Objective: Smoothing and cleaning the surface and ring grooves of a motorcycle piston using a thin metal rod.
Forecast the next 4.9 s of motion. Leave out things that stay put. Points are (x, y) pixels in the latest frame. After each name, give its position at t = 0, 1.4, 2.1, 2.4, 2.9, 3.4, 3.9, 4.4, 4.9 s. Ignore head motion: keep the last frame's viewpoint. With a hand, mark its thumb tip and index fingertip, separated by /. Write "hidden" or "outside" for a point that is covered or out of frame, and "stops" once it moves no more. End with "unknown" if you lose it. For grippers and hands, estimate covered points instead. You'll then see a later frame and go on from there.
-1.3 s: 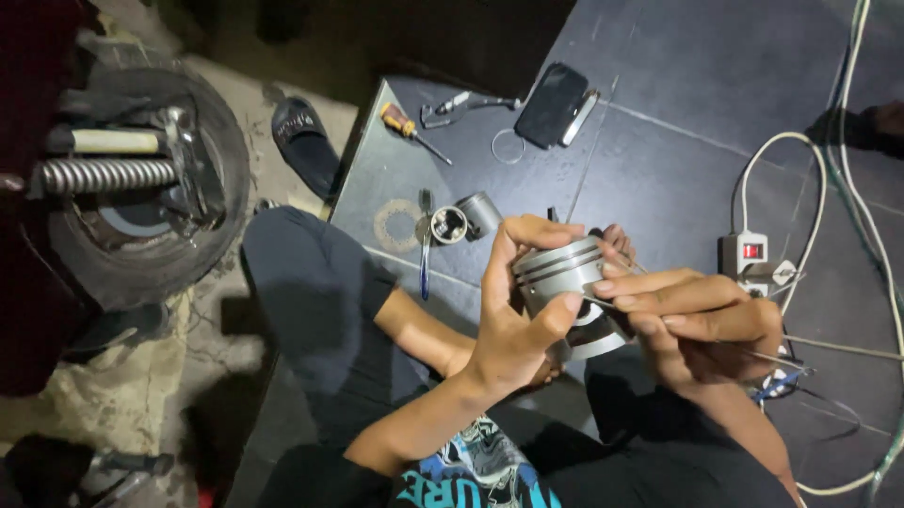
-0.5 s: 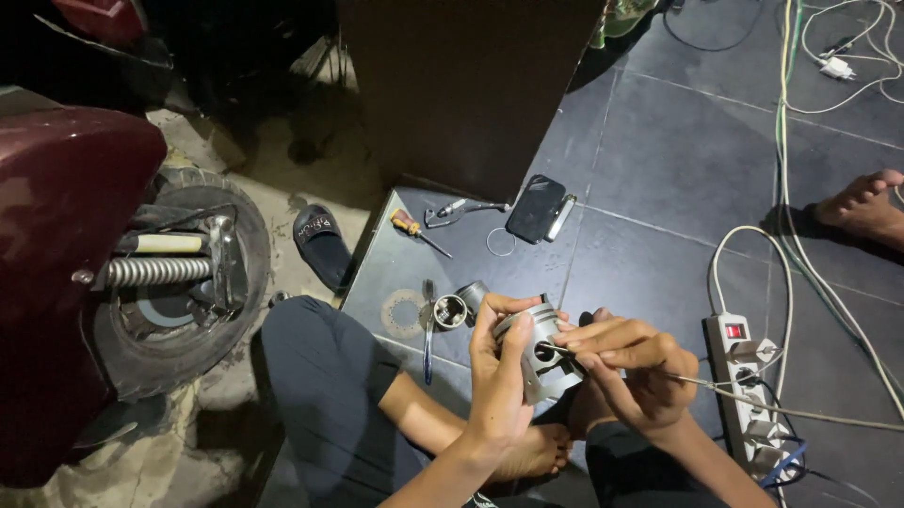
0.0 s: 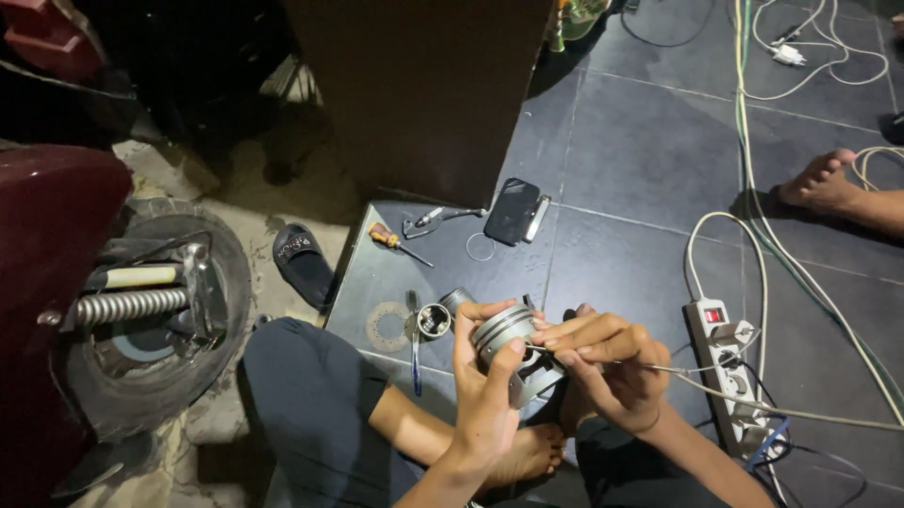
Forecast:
silver piston with drilled skirt: (521, 356) (523, 350) (518, 351) (518, 352) (540, 364) (546, 353) (538, 372) stops
thin metal rod: (631, 364) (630, 365) (623, 368) (624, 371) (633, 373) (643, 355) (664, 367) (671, 378) (673, 401)
left hand: (522, 348)/(505, 309) (522, 344)/(505, 303) (516, 343)/(501, 307) (521, 348)/(501, 305) (581, 427)/(517, 320) (588, 410)/(522, 305) (578, 410)/(545, 318) (587, 410)/(555, 328) (583, 389)/(553, 320)
right hand: (563, 361)/(589, 359) (563, 366)/(592, 359) (558, 367)/(586, 359) (556, 364)/(585, 363) (589, 368)/(608, 366) (605, 345)/(639, 340) (635, 372)/(675, 352) (647, 384)/(685, 368) (623, 397)/(682, 383)

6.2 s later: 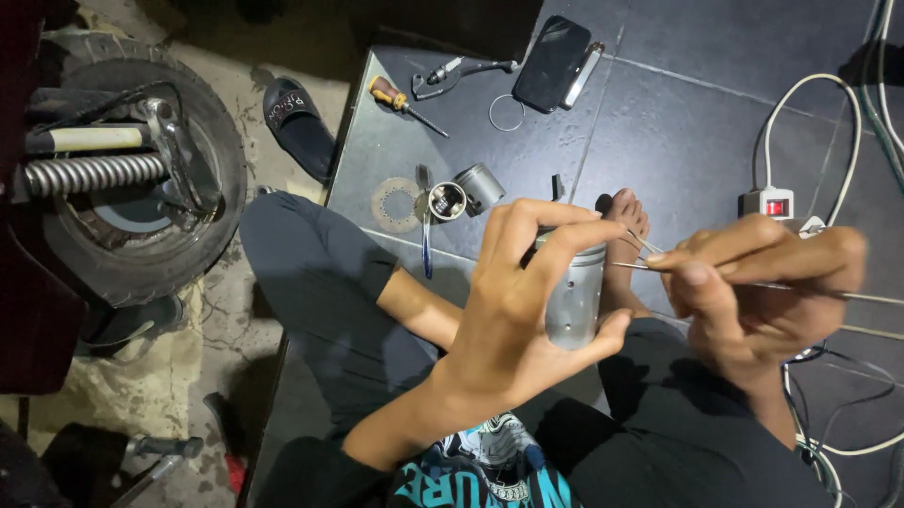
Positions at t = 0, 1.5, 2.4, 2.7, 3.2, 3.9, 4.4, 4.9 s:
silver piston with drilled skirt: (572, 292) (595, 320) (606, 325) (605, 326) (604, 326) (609, 332) (606, 334) (592, 319)
thin metal rod: (763, 285) (770, 287) (768, 303) (771, 315) (776, 307) (752, 337) (727, 344) (753, 302)
left hand: (619, 318)/(617, 229) (659, 364)/(637, 268) (666, 403)/(624, 256) (673, 393)/(624, 256) (676, 381)/(633, 256) (653, 349)/(650, 265) (658, 333)/(631, 246) (646, 335)/(612, 233)
right hand: (693, 263)/(759, 260) (760, 296)/(804, 268) (769, 324)/(802, 304) (756, 336)/(692, 300) (756, 323)/(764, 276) (701, 345)/(717, 322) (641, 336)/(696, 325) (696, 293)/(757, 269)

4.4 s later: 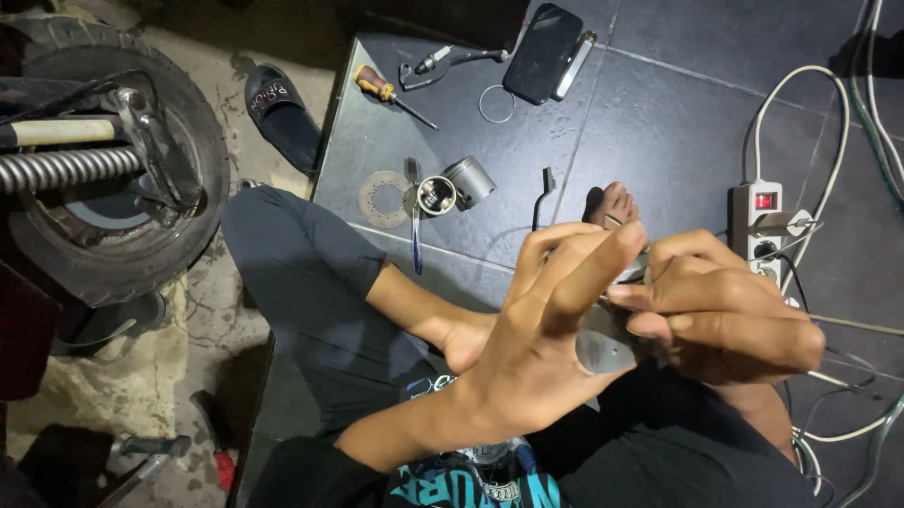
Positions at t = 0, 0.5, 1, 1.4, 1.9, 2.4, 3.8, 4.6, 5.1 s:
silver piston with drilled skirt: (605, 334) (590, 319) (592, 327) (591, 329) (601, 331) (605, 325) (591, 323) (595, 332) (594, 336)
thin metal rod: (727, 344) (755, 301) (762, 296) (769, 300) (768, 296) (771, 291) (760, 323) (752, 328) (751, 341)
left hand: (656, 332)/(633, 245) (644, 335)/(614, 232) (650, 346)/(608, 253) (661, 357)/(601, 246) (661, 361)/(620, 260) (658, 353)/(629, 253) (651, 400)/(584, 208) (654, 399)/(628, 267) (653, 403)/(628, 270)
right hand: (639, 335)/(696, 324) (696, 291)/(761, 269) (729, 308)/(777, 289) (794, 331)/(757, 304) (768, 322)/(828, 300) (744, 300)/(795, 283) (734, 340)/(823, 290) (743, 342)/(803, 310) (736, 357)/(802, 325)

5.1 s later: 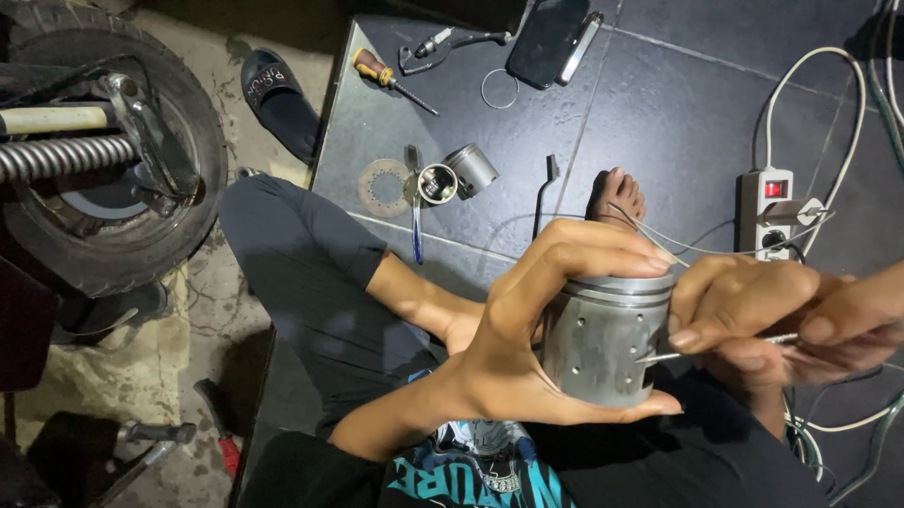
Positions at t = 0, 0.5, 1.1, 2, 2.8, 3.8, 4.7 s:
silver piston with drilled skirt: (606, 334) (590, 320) (574, 300) (565, 283) (586, 308) (588, 291) (579, 279)
thin metal rod: (771, 340) (764, 350) (752, 362) (718, 351) (743, 324) (687, 331) (811, 269)
left hand: (667, 404)/(645, 267) (656, 381)/(631, 250) (628, 340)/(610, 235) (614, 320)/(596, 218) (632, 308)/(633, 242) (619, 298)/(628, 229) (641, 343)/(618, 215)
right hand: (754, 356)/(827, 324) (724, 358)/(686, 333) (678, 370)/(722, 387) (639, 343)/(704, 370) (678, 342)/(734, 331) (604, 302)/(657, 320) (761, 263)/(825, 253)

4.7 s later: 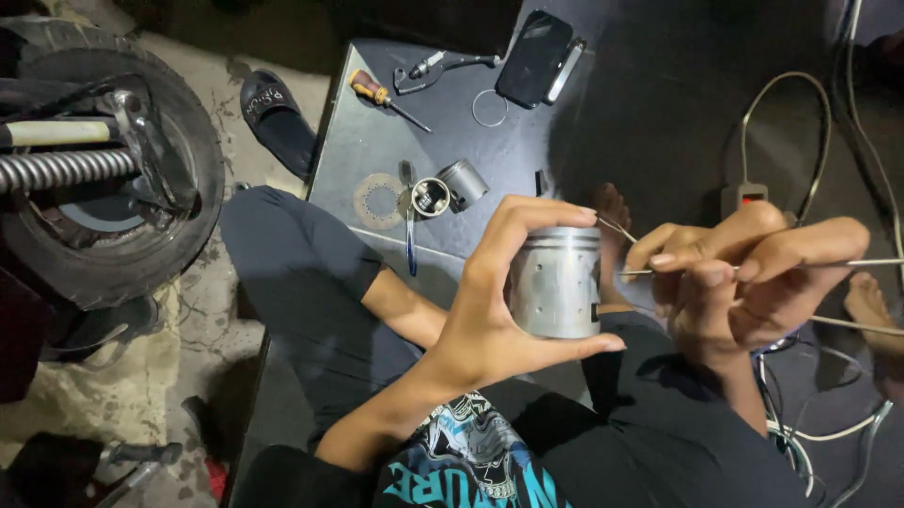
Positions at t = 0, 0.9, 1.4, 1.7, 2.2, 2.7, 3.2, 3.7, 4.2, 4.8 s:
silver piston with drilled skirt: (555, 282) (553, 285) (549, 289) (548, 286) (552, 286) (552, 282) (553, 283) (552, 280) (546, 278) (534, 268)
thin metal rod: (760, 267) (668, 298) (668, 275) (666, 267) (661, 263) (661, 257) (662, 257) (663, 253) (664, 259) (667, 241)
left hand: (614, 342)/(588, 221) (596, 334)/(591, 229) (599, 339)/(580, 235) (596, 335)/(580, 232) (595, 333)/(581, 233) (596, 329)/(580, 226) (598, 330)/(579, 229) (595, 326)/(579, 227) (594, 325)/(573, 226) (593, 316)/(551, 208)
right hand: (717, 262)/(771, 252) (597, 288)/(631, 303) (595, 279)/(634, 280) (592, 273)/(630, 274) (597, 269)/(636, 270) (597, 270)/(630, 263) (600, 274)/(631, 260) (596, 264)/(634, 260) (597, 274)/(633, 268) (608, 255)/(653, 246)

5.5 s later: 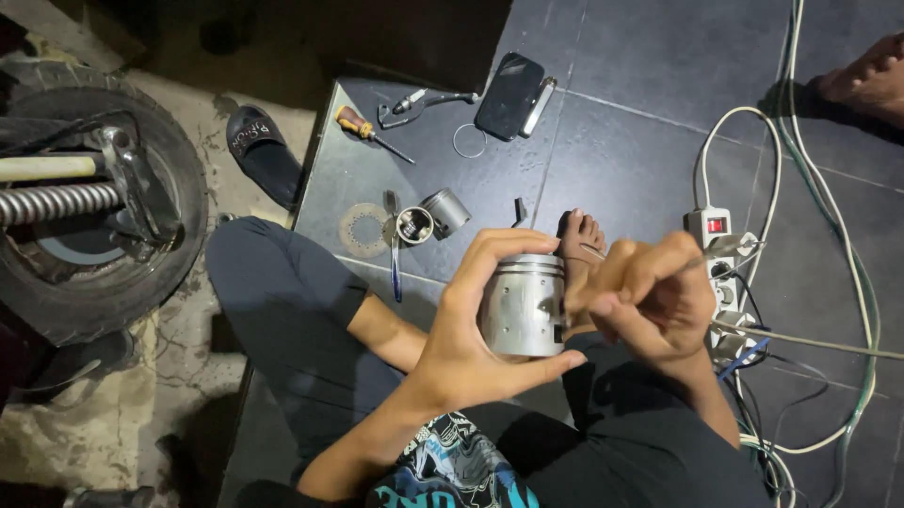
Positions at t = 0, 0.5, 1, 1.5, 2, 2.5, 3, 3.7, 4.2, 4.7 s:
silver piston with drilled skirt: (524, 305) (528, 321) (529, 318) (528, 318) (533, 321) (534, 320) (537, 322) stops
thin metal rod: (627, 288) (663, 300) (663, 293) (659, 294) (664, 286) (663, 301) (646, 304) (654, 299) (655, 288) (654, 274)
left hand: (577, 358)/(549, 247) (566, 372)/(558, 269) (570, 370)/(560, 266) (569, 369)/(559, 265) (571, 371)/(565, 270) (576, 366)/(565, 267) (575, 364)/(565, 268) (575, 372)/(567, 276) stops
right hand: (597, 303)/(639, 291) (612, 320)/(660, 304) (612, 313)/(658, 295) (606, 316)/(652, 297) (607, 304)/(657, 289) (610, 319)/(658, 302) (588, 326)/(640, 312) (597, 319)/(643, 306) (600, 303)/(645, 292) (603, 283)/(649, 275)

